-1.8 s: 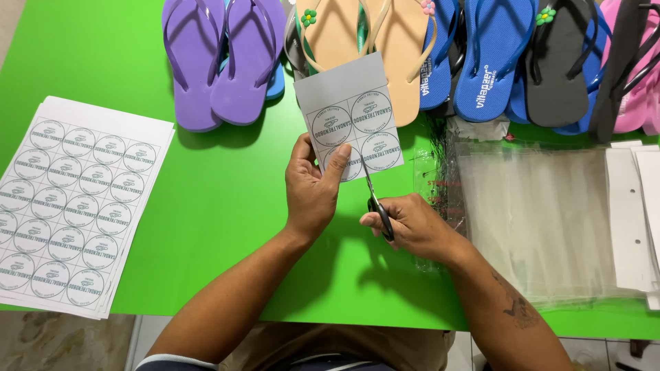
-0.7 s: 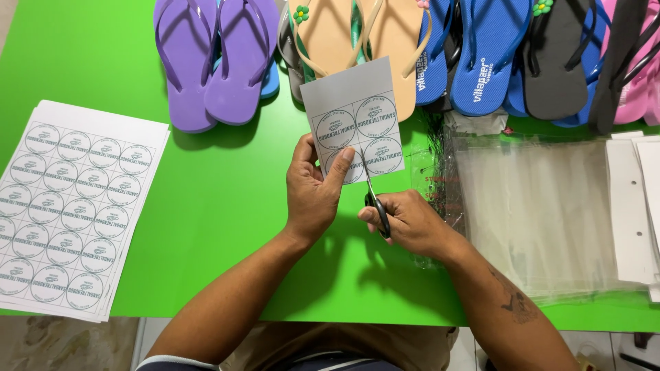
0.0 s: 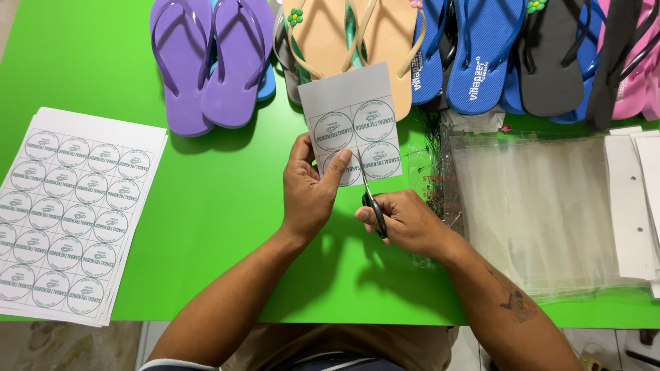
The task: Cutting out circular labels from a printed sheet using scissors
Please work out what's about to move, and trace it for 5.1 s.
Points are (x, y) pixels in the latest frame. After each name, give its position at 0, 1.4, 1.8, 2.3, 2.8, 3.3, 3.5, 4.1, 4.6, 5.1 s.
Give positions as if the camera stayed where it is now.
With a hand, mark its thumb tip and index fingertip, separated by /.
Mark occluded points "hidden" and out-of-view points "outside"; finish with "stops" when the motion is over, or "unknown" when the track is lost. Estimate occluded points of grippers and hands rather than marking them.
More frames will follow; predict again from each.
white paper piece with round labels: (351, 125) (354, 128) (352, 130) (360, 138) (361, 138) (358, 138) (358, 138) (353, 141) (360, 150) (359, 149)

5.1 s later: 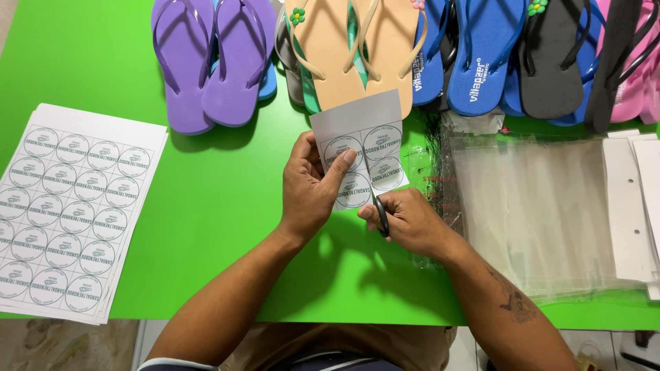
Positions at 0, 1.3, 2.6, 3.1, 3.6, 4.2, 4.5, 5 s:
white paper piece with round labels: (360, 148) (354, 152) (367, 169) (366, 169) (363, 167) (360, 170) (366, 180) (364, 178)
left hand: (352, 151)/(340, 138) (346, 148)/(332, 137) (365, 164)/(350, 143) (363, 163)/(348, 141) (361, 161)/(346, 140) (351, 153)/(335, 131) (360, 161)/(345, 132) (358, 160)/(342, 132)
right hand: (358, 207)/(371, 231) (359, 209)/(370, 240) (369, 200)/(386, 231) (368, 198)/(385, 232) (364, 198)/(375, 232) (360, 206)/(373, 234) (364, 205)/(382, 234) (363, 202)/(386, 235)

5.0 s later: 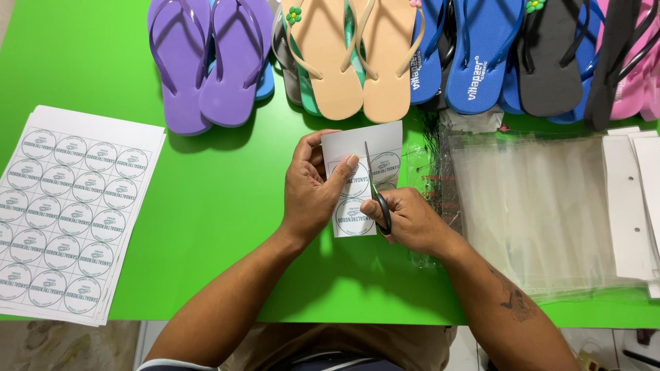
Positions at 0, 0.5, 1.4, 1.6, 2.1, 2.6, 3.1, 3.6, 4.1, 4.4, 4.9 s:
black-handled scissors: (375, 195) (373, 195) (376, 192) (376, 193) (375, 191) (376, 190) (393, 180) (455, 156) (445, 160) (420, 170) (452, 163)
white paper piece with round labels: (362, 177) (358, 177) (363, 184) (363, 184) (363, 186) (388, 169) (375, 200) (375, 200) (378, 199) (372, 194) (359, 156)
white paper strip with round labels: hidden hidden hidden hidden hidden (353, 200) (327, 202) (319, 245) stops
left hand: (355, 160)/(339, 132) (352, 157)/(337, 129) (361, 165)/(344, 134) (360, 165)/(344, 135) (359, 166)/(343, 134) (362, 169)/(345, 135) (339, 168)/(340, 146) (369, 212)/(355, 161) (372, 215)/(352, 157) (376, 201)/(355, 137) (356, 157)/(344, 157)
right hand: (361, 201)/(384, 234) (358, 205)/(383, 234) (362, 197)/(382, 232) (361, 198)/(382, 232) (359, 200)/(382, 232) (361, 196)/(382, 232) (384, 180)/(373, 214) (446, 145)/(412, 150) (401, 151)/(403, 154) (378, 185)/(398, 167) (399, 162)/(424, 150)

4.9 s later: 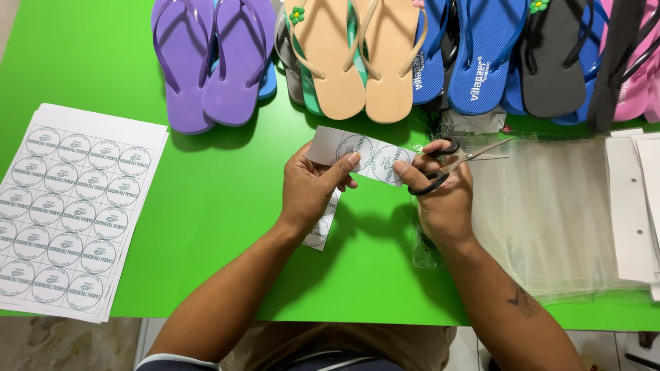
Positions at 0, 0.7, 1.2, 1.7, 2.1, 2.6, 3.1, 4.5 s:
black-handled scissors: (454, 163) (466, 166) (438, 169) (456, 164) (471, 167) (468, 173) (453, 171) (372, 201)
white paper piece with round labels: (361, 156) (369, 149) (364, 172) (367, 188) (373, 159) (368, 157) (351, 151) (339, 155)
left hand: (358, 156)/(346, 157) (391, 184)/(367, 163) (375, 164)/(369, 171) (377, 200)/(370, 193) (300, 138)/(334, 130) (378, 172)/(371, 175) (364, 160)/(360, 166) (355, 163)/(355, 165)
right hand: (400, 162)/(426, 150) (408, 157)/(439, 149) (389, 166)/(418, 151) (405, 158)/(436, 148) (429, 149)/(458, 148) (427, 151)/(458, 155) (408, 159)/(433, 155) (356, 207)/(366, 233)

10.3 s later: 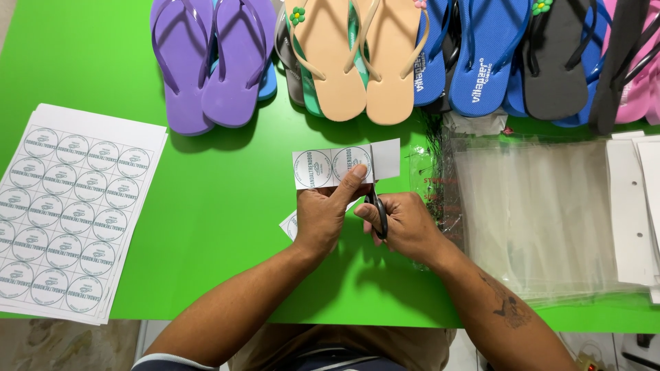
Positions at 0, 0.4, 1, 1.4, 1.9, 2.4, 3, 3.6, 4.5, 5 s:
black-handled scissors: (376, 199) (378, 199) (378, 197) (383, 186) (441, 169) (426, 174) (436, 168) (369, 204) stops
white paper piece with round labels: (340, 165) (335, 171) (334, 170) (332, 168) (328, 172) (348, 174) (364, 155) (348, 143) (365, 157) (366, 157)
small blank paper scrap: hidden (391, 164) (390, 163) (369, 159) (369, 159) (369, 159) (369, 159) (369, 159) hidden hidden
left hand: (365, 169)/(356, 159) (367, 173)/(358, 160) (367, 171)/(361, 162) (366, 167)/(359, 158) (373, 155)/(364, 180) (379, 177)/(369, 168) (355, 158)/(350, 166) (342, 150)/(339, 155) (359, 161)/(354, 170) (359, 162)/(354, 172)
right hand: (356, 203)/(367, 231) (358, 203)/(367, 230) (356, 202)/(368, 231) (371, 180)/(370, 223) (444, 162)/(392, 158) (385, 177)/(409, 158) (406, 161)/(431, 152) (363, 209)/(355, 231) (355, 207)/(363, 234) (355, 206)/(363, 234)

